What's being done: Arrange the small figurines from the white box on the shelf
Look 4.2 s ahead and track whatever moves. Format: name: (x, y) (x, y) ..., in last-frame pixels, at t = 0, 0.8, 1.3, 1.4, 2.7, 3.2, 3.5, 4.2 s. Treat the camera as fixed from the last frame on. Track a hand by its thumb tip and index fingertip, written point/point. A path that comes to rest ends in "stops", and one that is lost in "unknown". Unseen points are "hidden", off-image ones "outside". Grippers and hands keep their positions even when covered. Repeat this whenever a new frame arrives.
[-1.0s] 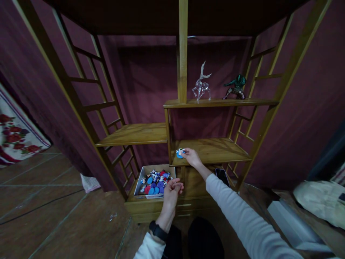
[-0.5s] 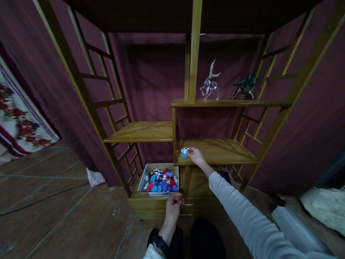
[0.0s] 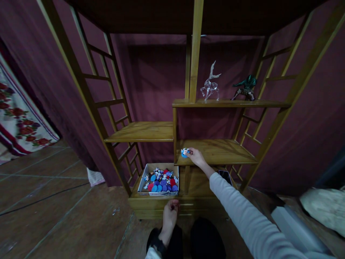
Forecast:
left hand: (179, 205)/(179, 203) (176, 208)/(179, 206) (175, 210)/(179, 207) stops

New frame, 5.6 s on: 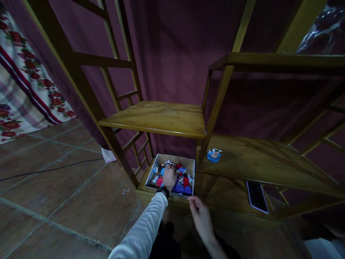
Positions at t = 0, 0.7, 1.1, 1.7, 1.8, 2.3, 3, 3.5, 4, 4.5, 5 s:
small white figurine: hidden hidden (169, 168) (181, 181) (182, 182) (179, 177) hidden hidden hidden hidden hidden
round blue base: hidden hidden hidden hidden hidden hidden hidden hidden (159, 173) (153, 174) (151, 171)
left hand: (177, 171)/(176, 167) (174, 172)/(173, 167) (173, 171)/(172, 166) (178, 181)/(177, 181) (181, 182)/(179, 182) (183, 176)/(179, 175) (163, 173)/(164, 167) (166, 172)/(165, 172) (158, 173)/(159, 172) (156, 175)/(154, 175) (153, 174)/(151, 173)
right hand: (192, 201)/(188, 202) (192, 201)/(187, 202) (190, 202)/(186, 201) (188, 186)/(187, 179) (187, 187)/(187, 179) (186, 191)/(186, 182) (187, 194)/(183, 191) (186, 195)/(182, 193) (185, 197)/(180, 194) (186, 195)/(181, 193) (181, 177)/(177, 175)

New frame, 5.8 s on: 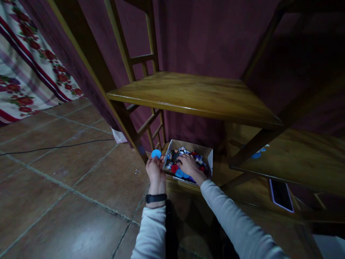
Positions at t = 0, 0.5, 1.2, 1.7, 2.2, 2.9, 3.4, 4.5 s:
round blue base: (156, 154) (159, 152) (184, 165) (202, 184) (206, 190) (208, 192) stops
flat black-and-white cartoon figurine: hidden hidden (207, 186) (214, 185) (214, 188) stops
left hand: (158, 157)/(156, 156) (161, 155)/(159, 153) (186, 162)/(184, 165) (201, 184)/(199, 182) (206, 188)/(203, 190) (209, 191)/(206, 192) (211, 195)/(208, 192) (211, 195)/(208, 193)
right hand: (179, 163)/(176, 160) (170, 159)/(169, 157) (210, 184)/(207, 183) (217, 190)/(214, 185) (216, 192)/(214, 187) (213, 191)/(213, 185) stops

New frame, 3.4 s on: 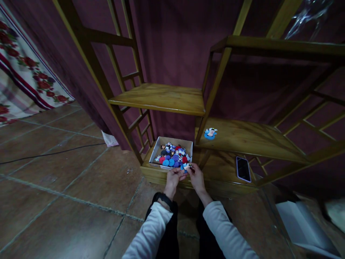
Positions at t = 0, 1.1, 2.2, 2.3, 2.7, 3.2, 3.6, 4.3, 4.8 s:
round blue base: (184, 169) (186, 169) (184, 172) (184, 173) (185, 177) (187, 183) stops
flat black-and-white cartoon figurine: (187, 166) (188, 167) (184, 167) (185, 169) (186, 174) (189, 180) stops
left hand: (186, 170)/(184, 170) (186, 171)/(185, 171) (184, 170)/(182, 168) (185, 171)/(182, 168) (187, 181)/(185, 172) (190, 188)/(189, 181) (190, 187)/(189, 182) stops
right hand: (188, 169)/(188, 164) (188, 170)/(188, 166) (187, 171)/(186, 166) (187, 170)/(187, 168) (191, 177)/(190, 174) (193, 183)/(193, 181) (194, 183)/(193, 181) (192, 184)/(193, 180) (195, 182)/(194, 179)

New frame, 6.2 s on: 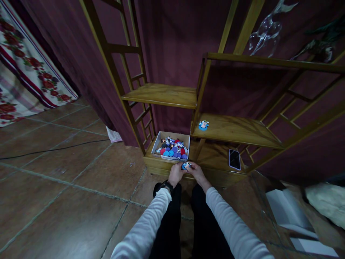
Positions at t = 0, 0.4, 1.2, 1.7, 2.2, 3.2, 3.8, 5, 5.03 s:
right hand: (186, 168)/(186, 163) (187, 168)/(188, 164) (187, 167)/(187, 163) (189, 169)/(189, 164) (189, 169)/(189, 164) (192, 172)/(192, 165) (190, 168)/(190, 164) stops

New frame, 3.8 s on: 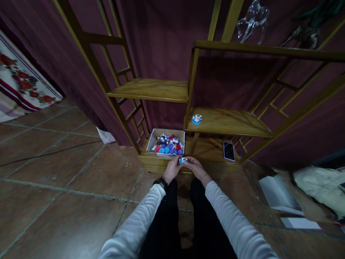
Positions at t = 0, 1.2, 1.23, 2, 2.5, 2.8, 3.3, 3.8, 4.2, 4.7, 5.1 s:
left hand: (183, 166)/(183, 157) (181, 162)/(179, 161) (181, 162)/(179, 161) (181, 162)/(180, 159) (181, 161)/(179, 160) (182, 162)/(179, 157) (184, 162)/(180, 158) (182, 161)/(180, 159) (180, 159)/(178, 157) (181, 159)/(180, 159) (183, 160)/(180, 161)

